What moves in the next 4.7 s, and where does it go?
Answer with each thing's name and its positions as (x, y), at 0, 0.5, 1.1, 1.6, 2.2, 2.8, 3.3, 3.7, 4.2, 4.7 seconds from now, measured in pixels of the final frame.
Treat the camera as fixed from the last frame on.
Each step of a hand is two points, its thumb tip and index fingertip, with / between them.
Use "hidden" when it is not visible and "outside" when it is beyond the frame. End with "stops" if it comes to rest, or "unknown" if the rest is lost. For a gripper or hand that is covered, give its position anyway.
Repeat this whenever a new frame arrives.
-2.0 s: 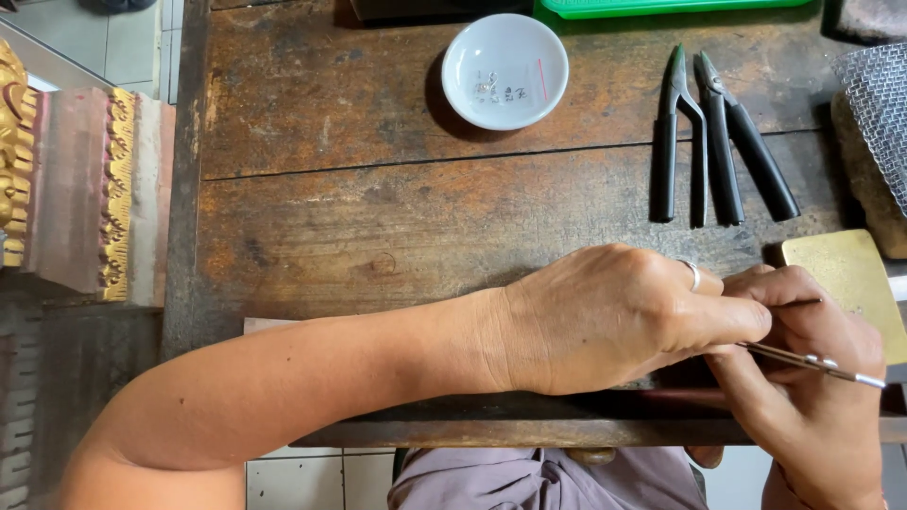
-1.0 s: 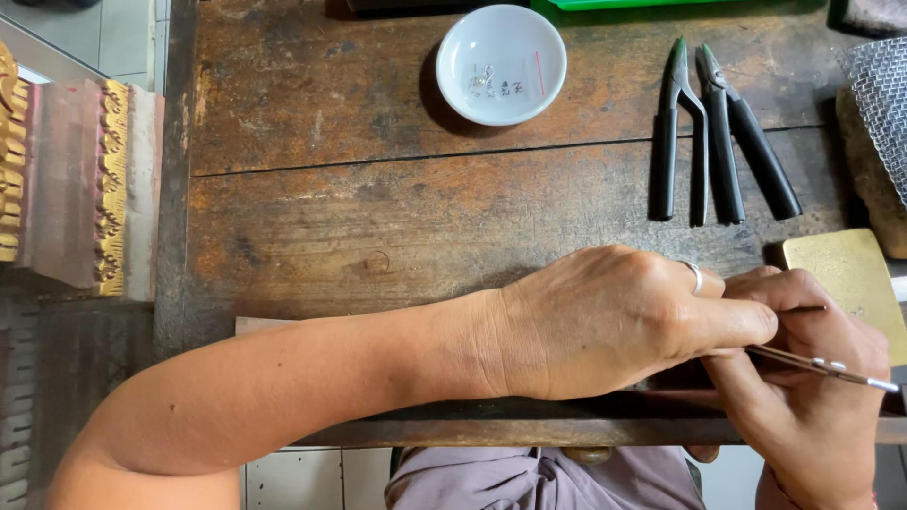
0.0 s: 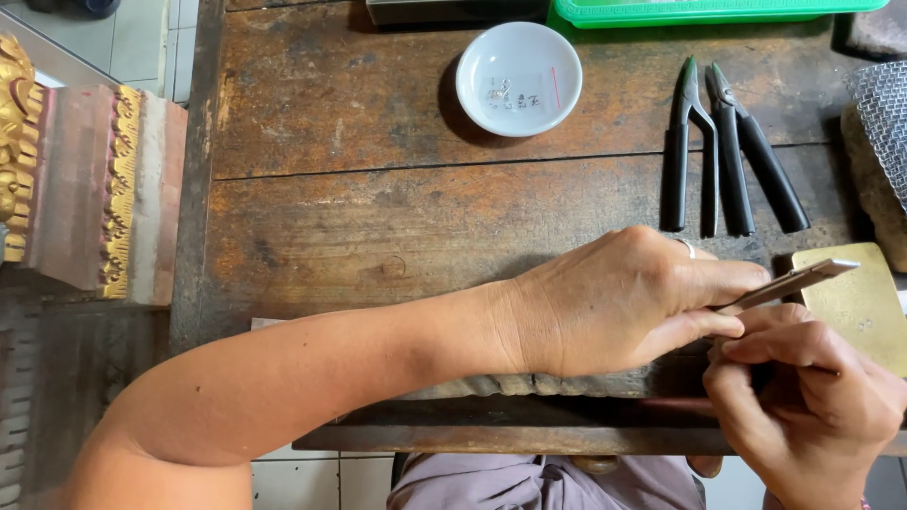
steel tweezers: (772, 290) (754, 254) (742, 242) (747, 242) (755, 245) (706, 237) (687, 213) (689, 215) (687, 216) (701, 231)
thin metal needle tool: (774, 354) (758, 373) (736, 371) (746, 373) (760, 365) (732, 379) (794, 400) (752, 364) (744, 375) (743, 306)
left hand: (736, 333)/(768, 294) (730, 311)/(731, 287) (731, 300)/(708, 277) (731, 301)/(718, 275) (738, 304)/(727, 276) (722, 296)/(706, 281) (719, 270)/(707, 263) (717, 274)/(695, 268) (717, 275)/(694, 269) (717, 290)/(686, 275)
right hand: (727, 343)/(746, 349) (700, 360)/(732, 363) (689, 354)/(720, 354) (698, 361)/(726, 359) (714, 350)/(741, 352) (722, 366)/(756, 384) (778, 371)/(763, 354) (754, 397)/(725, 359) (731, 428)/(720, 377) (718, 337)/(715, 314)

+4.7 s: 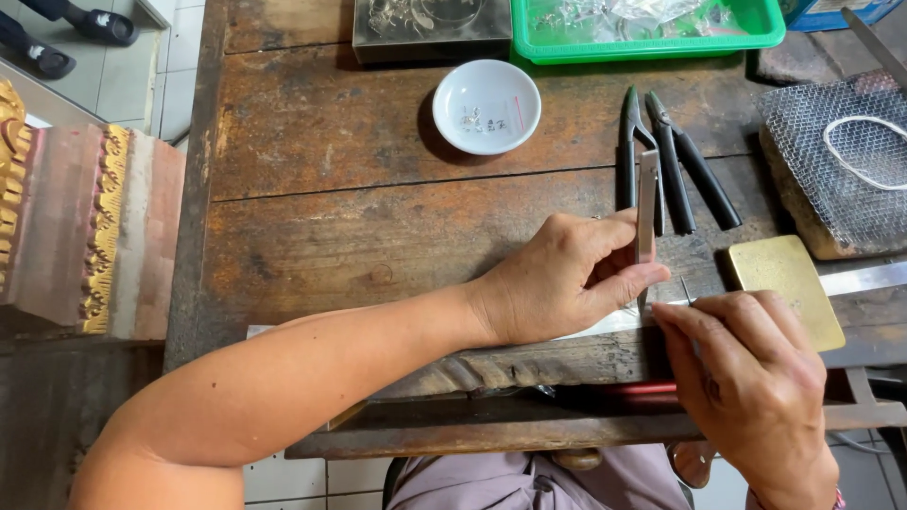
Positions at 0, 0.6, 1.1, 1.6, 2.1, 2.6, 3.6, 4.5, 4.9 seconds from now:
steel tweezers: (646, 231) (643, 231) (645, 233) (643, 238) (600, 390) (473, 357) (731, 257) (665, 249) (662, 246)
thin metal needle tool: (687, 295) (775, 367) (784, 354) hidden hidden hidden (784, 336) (695, 357) (692, 354)
left hand: (662, 279)/(638, 270) (665, 277)/(646, 276) (669, 280)/(648, 273) (662, 285)/(638, 277) (573, 393)/(557, 349) (459, 347)/(458, 324) (697, 296)/(716, 286) (663, 298)/(659, 279) (661, 296)/(657, 279)
right hand: (671, 325)/(665, 303) (742, 330)/(737, 299) (744, 331)/(740, 320) (705, 373)/(704, 358) unknown

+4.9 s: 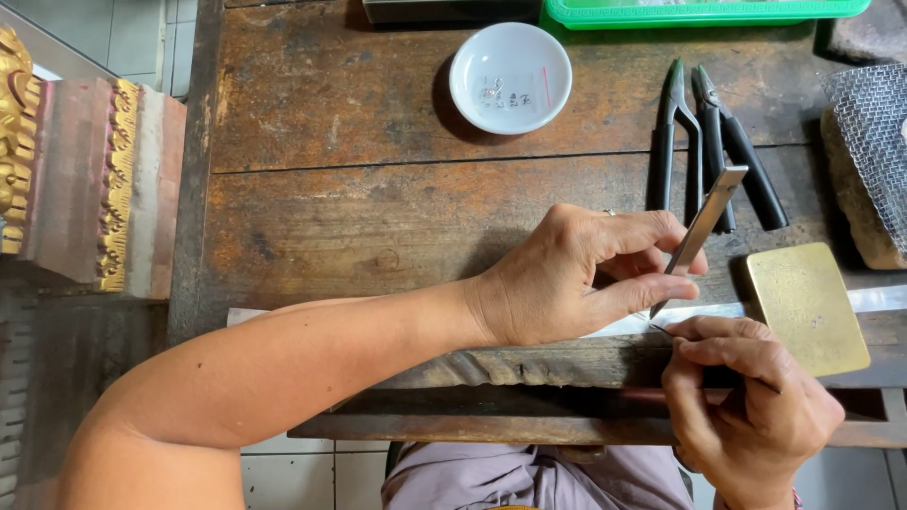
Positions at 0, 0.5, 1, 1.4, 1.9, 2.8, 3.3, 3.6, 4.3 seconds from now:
steel tweezers: (694, 238) (697, 239) (729, 234) (728, 333) (678, 374) (712, 236) stops
thin metal needle tool: (716, 358) (724, 352) (753, 376) (788, 429) (804, 425) (720, 358) (723, 362) stops
left hand: (687, 295)/(684, 276) (689, 296)/(677, 275) (689, 280)/(695, 257) (669, 316)/(690, 296) (640, 340)/(660, 328) (682, 296)/(695, 275) (678, 299)/(690, 275) (681, 300)/(694, 272) (687, 297)/(697, 272)
right hand: (677, 339)/(705, 345) (688, 334)/(712, 345) (720, 362)/(767, 371) (745, 402)/(792, 423) (766, 391)/(803, 410) (687, 335)/(711, 350) (689, 348)/(711, 353) stops

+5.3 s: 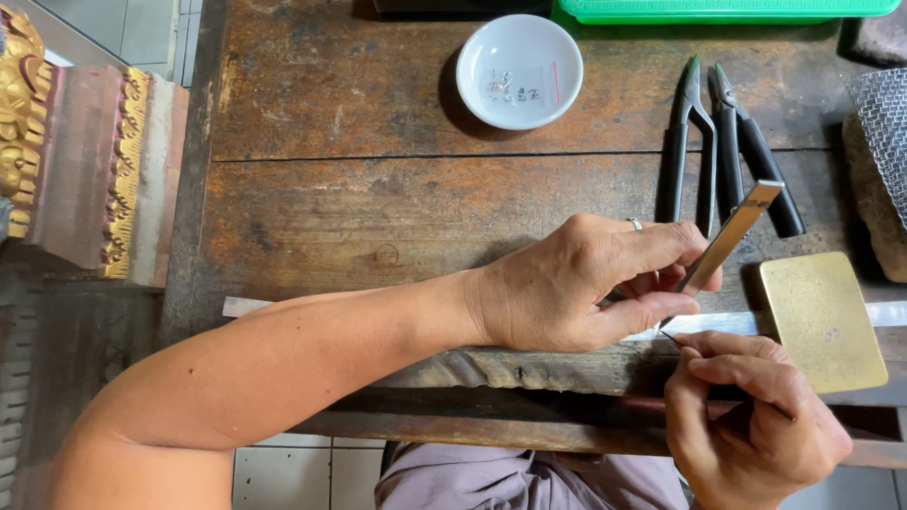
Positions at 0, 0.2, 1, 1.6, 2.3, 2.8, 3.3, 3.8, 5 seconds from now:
steel tweezers: (720, 249) (732, 260) (740, 246) (737, 254) (719, 232) (726, 240) (728, 233) (731, 262) (737, 277)
thin metal needle tool: (727, 375) (727, 379) (719, 364) (721, 377) (707, 370) (716, 370) (703, 378) (715, 377) (736, 373)
left hand: (691, 314)/(693, 287) (696, 324)/(695, 297) (708, 313)/(695, 289) (703, 313)/(702, 277) (695, 301)/(687, 269) (698, 305)/(701, 267) (696, 304)/(696, 272) (691, 312)/(715, 271) (693, 322)/(718, 282)
right hand: (680, 352)/(713, 360) (677, 357)/(712, 360) (675, 366)/(716, 352) (670, 366)/(702, 366) (663, 361)/(692, 366) (666, 366)/(700, 362) (659, 368)/(688, 365) (661, 371)/(699, 363) (684, 364)/(707, 374)

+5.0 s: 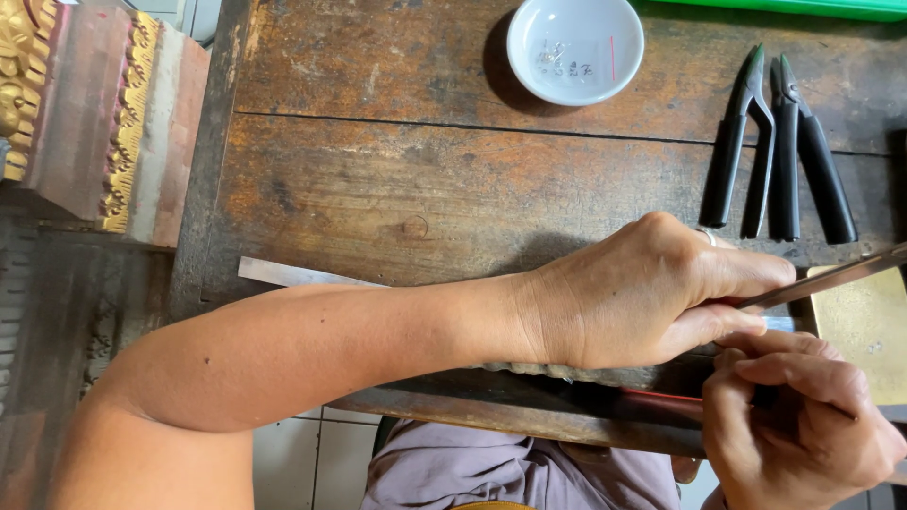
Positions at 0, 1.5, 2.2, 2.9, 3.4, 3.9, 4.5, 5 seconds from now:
steel tweezers: (819, 282) (826, 372) (822, 349) (806, 319) (807, 306) (769, 259) (744, 243) (729, 225)
thin metal needle tool: (787, 381) hidden (832, 365) (831, 388) hidden hidden hidden hidden
left hand: (761, 326)/(794, 285) (747, 366)/(777, 343) (749, 361)/(779, 337) (765, 356)/(771, 320) (766, 358)/(785, 318) (756, 342)/(752, 305) (751, 325)/(723, 304) (746, 304)/(717, 289)
right hand: (728, 367)/(754, 379) (733, 342)/(772, 325) (738, 341)/(769, 339) (744, 354)/(767, 368) (732, 345)/(762, 349) unknown

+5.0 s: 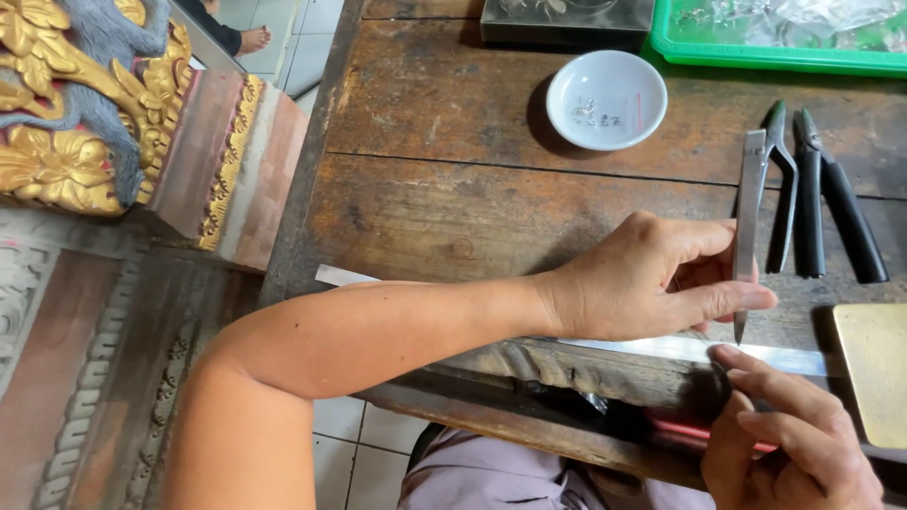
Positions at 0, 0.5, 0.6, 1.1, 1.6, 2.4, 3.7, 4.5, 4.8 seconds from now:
steel tweezers: (747, 234) (753, 247) (748, 248) (754, 255) (754, 256) (757, 256) (760, 267) (833, 266) (820, 266)
thin metal needle tool: hidden (827, 418) (834, 415) (799, 402) (790, 399) (800, 409) (790, 399) (785, 404) (781, 401)
left hand: (763, 303)/(739, 294) (763, 315)/(744, 300) (759, 317)/(744, 303) (759, 322)/(737, 306) (756, 320)/(728, 304) (757, 320)/(728, 302) (762, 331)/(751, 307) (790, 336)/(791, 305) (790, 336)/(778, 306)
right hand: (732, 396)/(764, 413) (813, 425)/(835, 448) (809, 411)/(849, 432) (756, 379)/(784, 384) (748, 385)/(782, 384) (754, 384)/(784, 397) (747, 376)/(777, 380) (738, 385)/(768, 391) (741, 383)/(768, 389)

